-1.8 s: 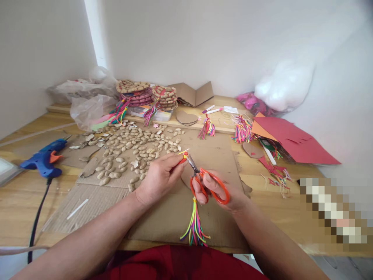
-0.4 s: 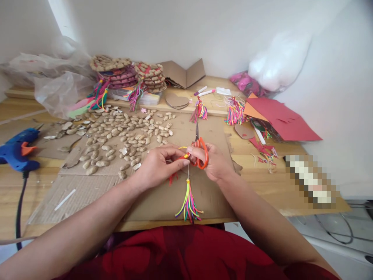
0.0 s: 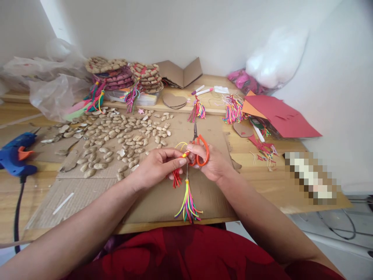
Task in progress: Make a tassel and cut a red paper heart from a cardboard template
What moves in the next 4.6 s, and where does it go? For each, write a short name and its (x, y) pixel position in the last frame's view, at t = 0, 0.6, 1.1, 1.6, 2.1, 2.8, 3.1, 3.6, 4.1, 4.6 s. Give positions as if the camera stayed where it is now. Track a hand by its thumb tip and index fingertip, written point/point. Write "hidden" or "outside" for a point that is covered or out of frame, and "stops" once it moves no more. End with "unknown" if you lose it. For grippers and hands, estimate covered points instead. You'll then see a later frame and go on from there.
orange-handled scissors: (198, 145) (199, 144) (193, 151) (193, 149) (190, 161) (190, 161) (190, 160) (189, 160) (187, 161) (186, 161)
red tassel with yellow binding: (180, 166) (182, 158) (185, 159) (180, 152) (170, 142) stops
left hand: (190, 160)/(186, 165) (188, 158)/(189, 162) (188, 163)/(193, 163) (182, 153)/(186, 156) (174, 144)/(177, 143) stops
right hand: (186, 145)/(193, 155) (187, 144)/(191, 151) (184, 150)/(188, 160) (181, 148)/(186, 158) (195, 148)/(186, 180) (194, 144)/(187, 177) (193, 145)/(186, 177) (194, 144)/(185, 176) (188, 148)/(181, 177) (186, 150)/(182, 179)

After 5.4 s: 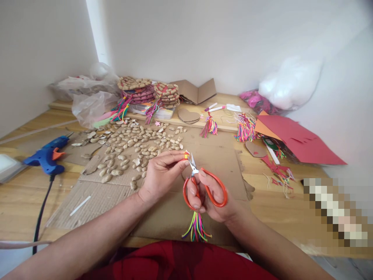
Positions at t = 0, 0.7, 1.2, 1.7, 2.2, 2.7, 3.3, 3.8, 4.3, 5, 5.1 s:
orange-handled scissors: (200, 180) (200, 180) (202, 179) (199, 181) (201, 179) (197, 181) (196, 182) (199, 177) (211, 176) (202, 178) (203, 178)
right hand: (200, 170)/(195, 195) (199, 170)/(195, 194) (204, 165)/(199, 194) (195, 172)/(193, 194) (202, 166)/(195, 192) (190, 175)/(193, 192) (187, 179)/(199, 190) (197, 168)/(192, 188) (204, 168)/(208, 184) (201, 168)/(196, 192) (202, 167)/(198, 192)

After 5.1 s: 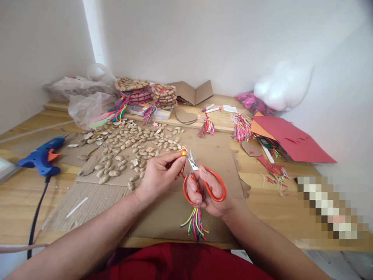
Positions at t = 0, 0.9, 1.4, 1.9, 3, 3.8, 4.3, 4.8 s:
right hand: (199, 166)/(195, 190) (201, 163)/(197, 190) (192, 169)/(191, 189) (201, 161)/(197, 188) (197, 165)/(194, 190) (199, 163)/(195, 189) (201, 163)/(199, 190) (192, 169)/(191, 189)

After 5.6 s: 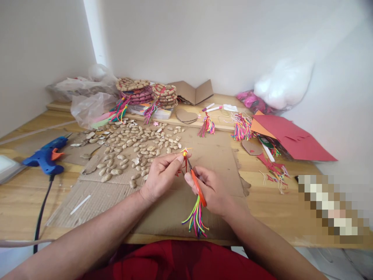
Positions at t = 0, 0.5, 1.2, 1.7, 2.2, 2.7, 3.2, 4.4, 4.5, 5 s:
left hand: (184, 157)/(190, 163) (187, 159)/(190, 165) (187, 157)/(190, 155) (186, 155)/(189, 159) (186, 155)/(189, 159) (185, 155)/(187, 154) stops
right hand: (185, 176)/(195, 187) (199, 162)/(192, 184) (195, 165)/(194, 183) (190, 168)/(192, 184) (190, 168)/(191, 186) (192, 167)/(191, 187) stops

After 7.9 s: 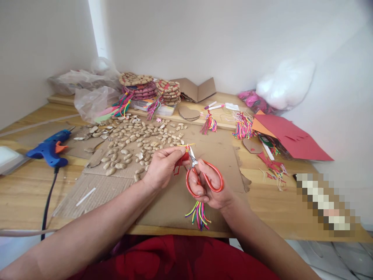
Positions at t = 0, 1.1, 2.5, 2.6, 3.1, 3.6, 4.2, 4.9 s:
right hand: (199, 160)/(196, 182) (200, 158)/(196, 182) (199, 160)/(196, 182) (199, 160)/(196, 182) (194, 163)/(193, 182) (192, 165)/(191, 182) (188, 168)/(193, 182) (193, 165)/(191, 183)

